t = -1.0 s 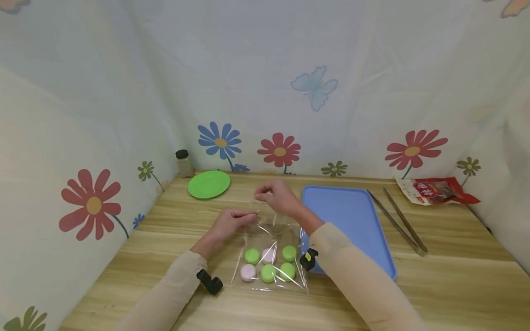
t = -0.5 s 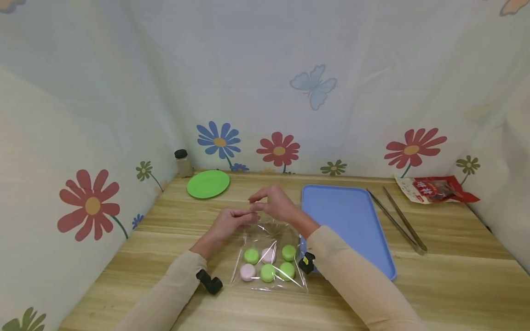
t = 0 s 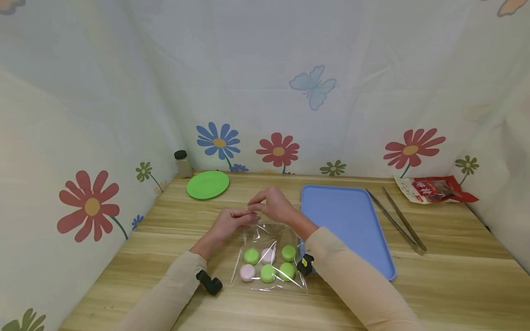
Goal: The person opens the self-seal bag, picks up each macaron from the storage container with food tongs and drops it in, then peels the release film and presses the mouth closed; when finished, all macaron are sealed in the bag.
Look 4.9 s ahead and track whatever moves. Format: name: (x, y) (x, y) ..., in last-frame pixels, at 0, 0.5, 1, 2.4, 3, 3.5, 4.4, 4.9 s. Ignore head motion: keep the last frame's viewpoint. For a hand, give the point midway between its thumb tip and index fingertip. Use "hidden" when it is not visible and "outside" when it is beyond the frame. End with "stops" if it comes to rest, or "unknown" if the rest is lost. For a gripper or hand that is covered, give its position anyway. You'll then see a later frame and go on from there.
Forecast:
thin release film strip: hidden (266, 204) hidden (355, 209) stops
left hand: (251, 214) (252, 214) (247, 210) (247, 209) (247, 209) (243, 205) stops
right hand: (244, 206) (254, 192) (395, 161) (357, 221) (310, 197) (294, 203) stops

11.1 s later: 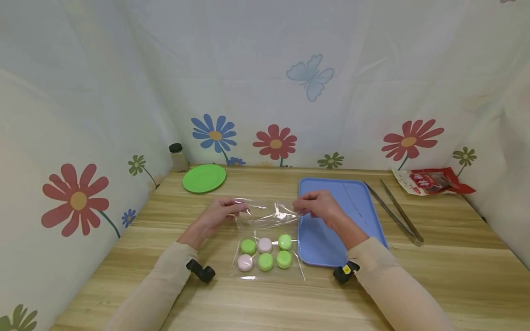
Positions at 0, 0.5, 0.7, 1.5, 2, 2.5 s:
left hand: (243, 204) (242, 204) (241, 204) (240, 203) (239, 196) (257, 227)
right hand: (288, 203) (290, 204) (290, 204) (284, 199) (281, 199) (267, 221)

